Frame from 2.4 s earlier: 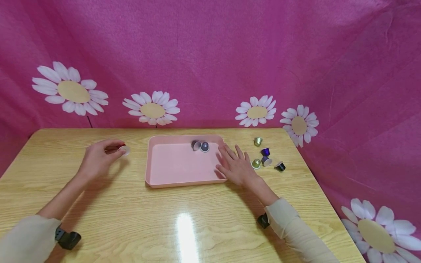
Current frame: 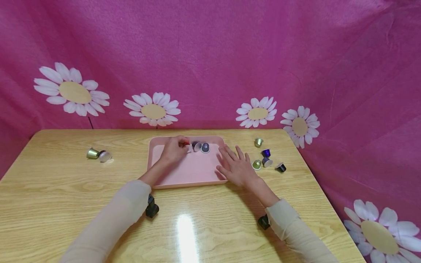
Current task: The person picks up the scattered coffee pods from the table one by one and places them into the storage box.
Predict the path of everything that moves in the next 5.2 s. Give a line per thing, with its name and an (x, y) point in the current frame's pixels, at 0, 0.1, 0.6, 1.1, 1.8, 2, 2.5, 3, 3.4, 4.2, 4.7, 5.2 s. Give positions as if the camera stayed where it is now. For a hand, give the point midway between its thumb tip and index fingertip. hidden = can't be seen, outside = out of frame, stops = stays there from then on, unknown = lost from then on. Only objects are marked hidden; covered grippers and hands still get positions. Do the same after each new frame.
left hand: (193, 144) (193, 145) (193, 145) (194, 145) (189, 142) (185, 139) (154, 132) (114, 134) (101, 142) (103, 148) stops

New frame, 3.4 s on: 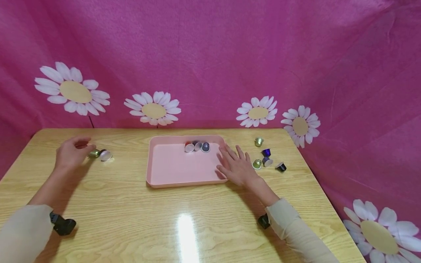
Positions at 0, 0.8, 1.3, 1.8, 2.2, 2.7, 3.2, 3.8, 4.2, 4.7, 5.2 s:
green-gold coffee pod: (94, 153) (94, 151) (94, 151) (94, 151) (92, 151) (91, 149) (108, 139) (152, 141) (171, 145) (178, 146) (180, 145)
left hand: (101, 141) (103, 147) (104, 148) (102, 150) (101, 150) (101, 148) (116, 139) (160, 141) (177, 144) (184, 145) (186, 145)

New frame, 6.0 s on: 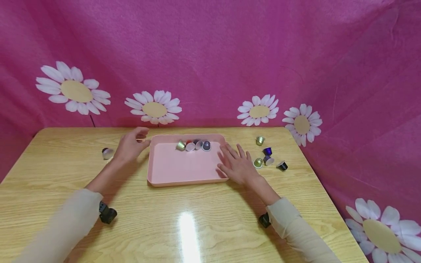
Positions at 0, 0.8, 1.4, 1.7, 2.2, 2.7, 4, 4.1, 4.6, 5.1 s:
dark coffee pod with silver lid: (108, 153) (108, 153) (107, 152) (106, 152) (112, 147) (133, 139) (167, 146) stops
left hand: (155, 135) (116, 145) (117, 148) (118, 148) (122, 144) (143, 138) (174, 144) stops

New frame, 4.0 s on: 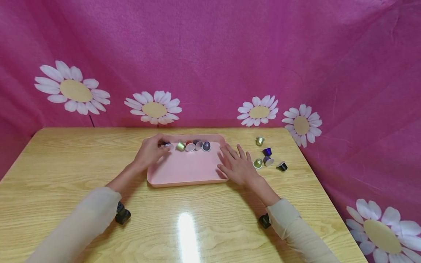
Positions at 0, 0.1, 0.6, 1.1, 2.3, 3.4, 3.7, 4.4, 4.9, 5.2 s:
left hand: (174, 144) (174, 145) (176, 144) (176, 147) (178, 146) (168, 146) (168, 150) unknown

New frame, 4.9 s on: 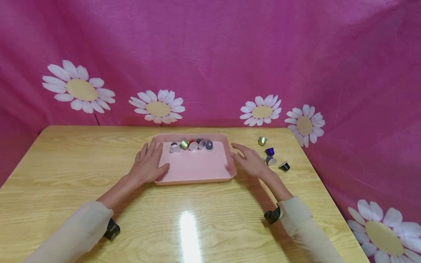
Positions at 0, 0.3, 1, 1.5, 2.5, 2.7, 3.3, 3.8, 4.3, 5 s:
black coffee pod: (285, 167) (285, 167) (285, 167) (284, 165) (257, 149) (245, 148) (225, 148) (217, 149) (215, 150) (215, 152)
right hand: (233, 147) (262, 145) (284, 158) (283, 163) (257, 147) (246, 147) (227, 147) (218, 149) (215, 150) (215, 153)

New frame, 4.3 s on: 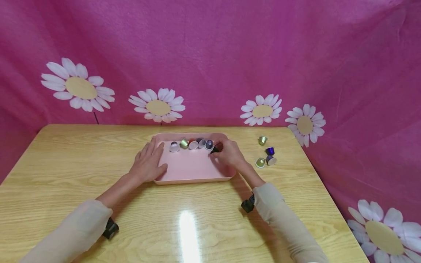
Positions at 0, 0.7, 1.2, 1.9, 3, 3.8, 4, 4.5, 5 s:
right hand: (215, 150) (215, 152) (215, 152) (224, 143) (259, 152) (259, 158) (259, 159) (258, 162) (254, 158)

